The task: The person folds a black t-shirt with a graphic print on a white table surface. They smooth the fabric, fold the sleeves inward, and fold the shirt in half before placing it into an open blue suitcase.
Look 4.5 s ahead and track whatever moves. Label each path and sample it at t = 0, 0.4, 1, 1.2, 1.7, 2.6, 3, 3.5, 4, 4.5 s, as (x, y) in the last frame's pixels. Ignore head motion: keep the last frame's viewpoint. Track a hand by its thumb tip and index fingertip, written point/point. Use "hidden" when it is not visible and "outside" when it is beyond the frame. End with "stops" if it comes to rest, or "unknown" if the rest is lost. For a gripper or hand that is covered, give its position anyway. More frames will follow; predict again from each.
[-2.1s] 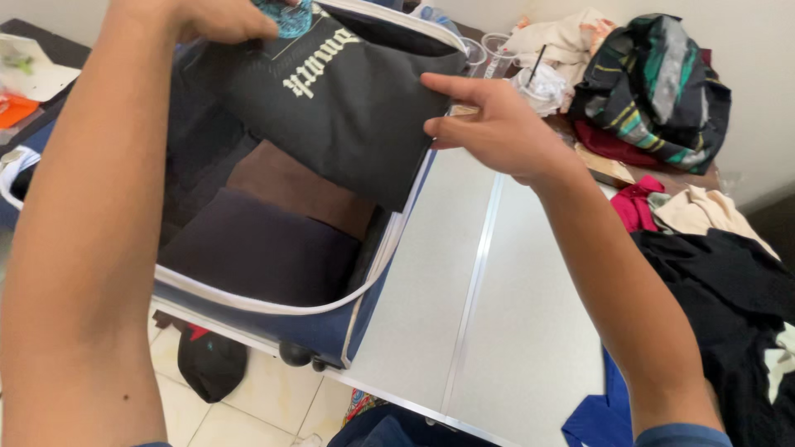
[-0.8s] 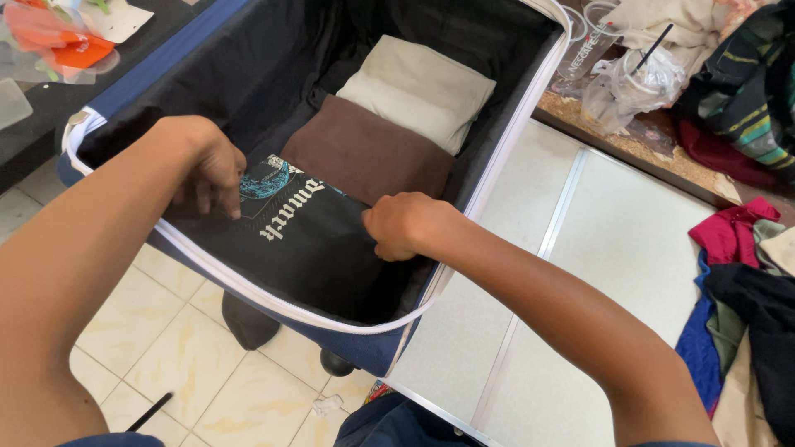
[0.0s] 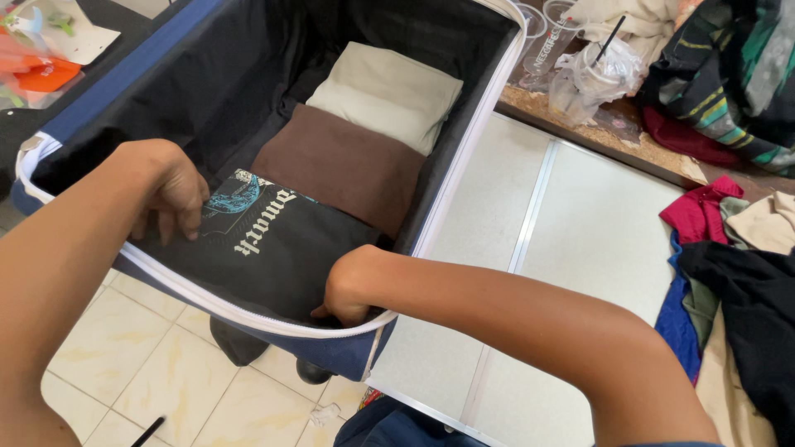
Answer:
folded black t-shirt with gothic lettering: (267, 251) (266, 256) (297, 270) (303, 257) (301, 256) (305, 266) (298, 265) (291, 261) (293, 259) (297, 257)
left hand: (194, 239)/(204, 213) (181, 249)/(196, 233) (262, 225)/(283, 196) (252, 208)/(260, 195) (245, 204)/(247, 205) (247, 183)/(269, 177) (249, 201)/(264, 193) (261, 195)/(274, 186) (275, 208)/(282, 198) (271, 201)/(275, 196)
right hand: (348, 342)/(311, 330) (348, 338)/(317, 325) (382, 345)/(329, 320) (374, 346)/(340, 336) (389, 331)/(339, 327) (408, 215)/(399, 214) (396, 243)/(368, 242) (390, 250)/(386, 244) (334, 228)/(337, 222) (340, 228)/(344, 217)

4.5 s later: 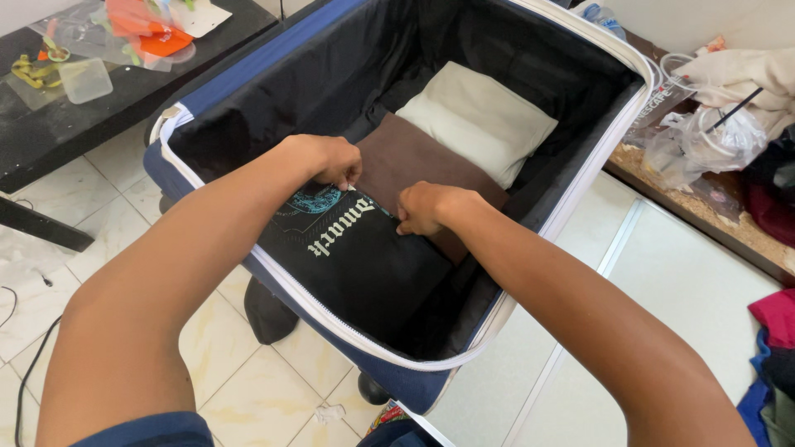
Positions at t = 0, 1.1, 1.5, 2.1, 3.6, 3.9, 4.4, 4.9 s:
folded black t-shirt with gothic lettering: (358, 252) (341, 258) (342, 258) (344, 234) stops
black t-shirt with cream landscape print: (783, 372) (783, 372) (783, 372) (783, 372) (783, 372) (783, 372) (783, 372) outside
left hand: (343, 192)/(347, 188) (344, 198)/(341, 197) (319, 214)/(335, 188) (283, 205)/(281, 200) (652, 364)/(658, 348) (640, 363)/(650, 346) (639, 364)/(646, 354) (670, 374)/(671, 368)
right hand: (404, 232)/(409, 223) (388, 266)/(374, 267) (405, 272)/(419, 257) (360, 303)/(346, 271) (629, 376)/(658, 355) (649, 381)/(687, 361) outside outside

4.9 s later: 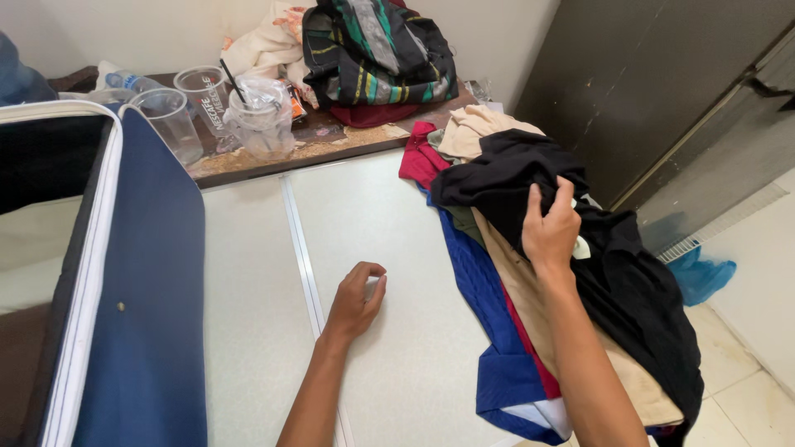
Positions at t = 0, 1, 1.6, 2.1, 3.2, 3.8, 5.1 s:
black t-shirt with cream landscape print: (581, 248) (440, 286) (440, 294) (405, 296) (334, 282) (355, 335) (349, 323)
left hand: (384, 278)/(383, 273) (349, 273)/(329, 245) (310, 258)/(313, 250) (235, 247)/(240, 224) (20, 238)/outside (326, 276)/(314, 262) (240, 275)/(208, 202)
right hand: (534, 183)/(553, 174) (393, 268)/(425, 213) (408, 255)/(429, 240) (434, 256)/(441, 224) (495, 166)/(518, 151) (454, 251)/(417, 183) (483, 244)/(473, 207)

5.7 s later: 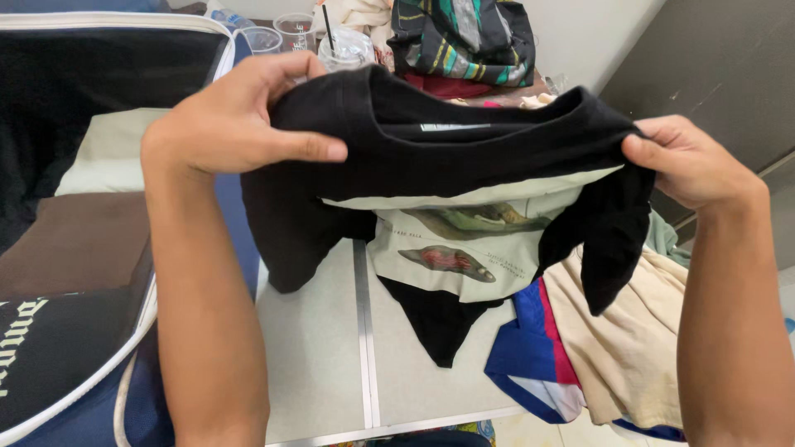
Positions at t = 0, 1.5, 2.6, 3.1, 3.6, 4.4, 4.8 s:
black t-shirt with cream landscape print: (447, 205) (436, 200) (426, 210) (428, 229) (396, 232) (421, 186) (424, 201)
left hand: (333, 152)/(331, 104) (323, 62)/(307, 58) (333, 66)/(295, 61) (447, 145)/(449, 110) (393, 139)/(423, 122) (279, 3)/(286, 11) (314, 128)/(324, 99)
right hand: (622, 143)/(593, 149) (599, 167)/(595, 141) (555, 86)/(546, 108) (482, 131)/(467, 98) (414, 276)/(405, 241) (569, 134)/(572, 99) (548, 184)/(531, 127)

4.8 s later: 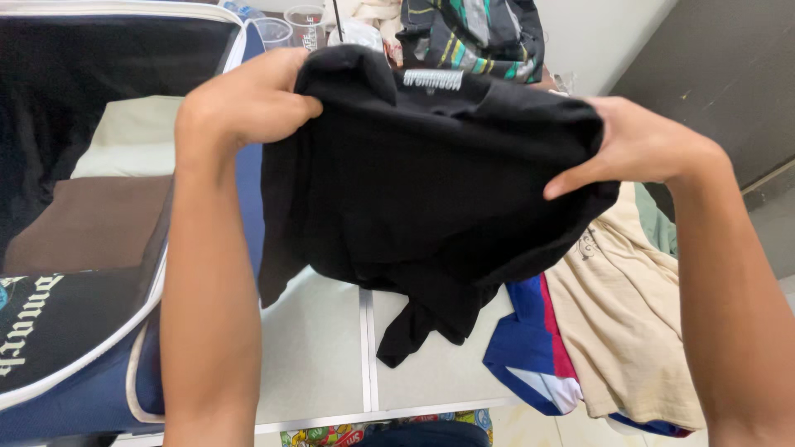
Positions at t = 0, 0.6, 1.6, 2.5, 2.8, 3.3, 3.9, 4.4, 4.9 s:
black t-shirt with cream landscape print: (429, 192) (436, 81) (427, 221) (424, 270) (412, 288) (389, 253) (436, 173) (424, 192) (433, 141)
left hand: (323, 116)/(333, 87) outside (316, 38)/(323, 51) (431, 111)/(411, 139) (433, 115)/(445, 122) (409, 82)/(427, 55) (323, 21)/(309, 46) (334, 114)/(317, 64) (306, 16)/(306, 30)
right hand: (553, 179)/(538, 122) (661, 35)/outside (636, 60)/(619, 78) (515, 100)/(505, 113) (492, 146)/(480, 96) (446, 203)/(430, 192) (633, 24)/(604, 58) (551, 142)/(547, 101) (577, 43)/(578, 31)

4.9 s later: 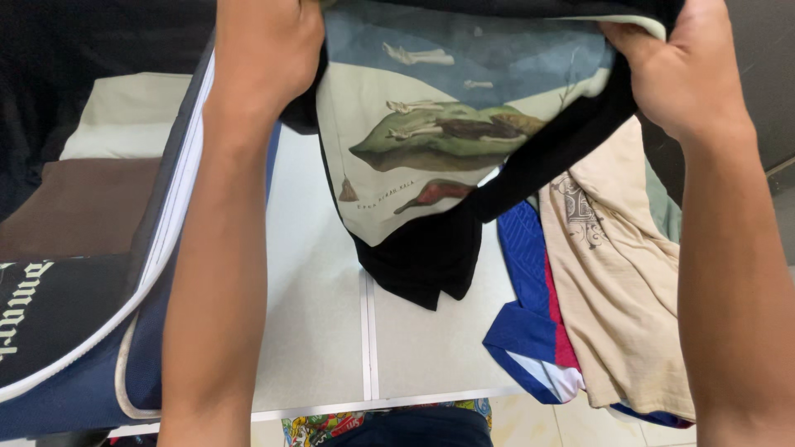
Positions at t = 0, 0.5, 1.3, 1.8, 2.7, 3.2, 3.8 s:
black t-shirt with cream landscape print: (447, 130) (460, 228) (432, 203) (413, 204) (433, 202) (461, 208) (463, 221)
left hand: outside/(314, 6) outside outside/(309, 2) outside/(311, 24) outside/(344, 1) outside/(338, 31) (364, 2)/(332, 1)
right hand: (609, 26)/(611, 12) (659, 110)/(648, 56) (619, 85)/(609, 55) (578, 98)/(574, 61) (605, 81)/(612, 66) (588, 70)/(567, 70) (615, 57)/(605, 57)

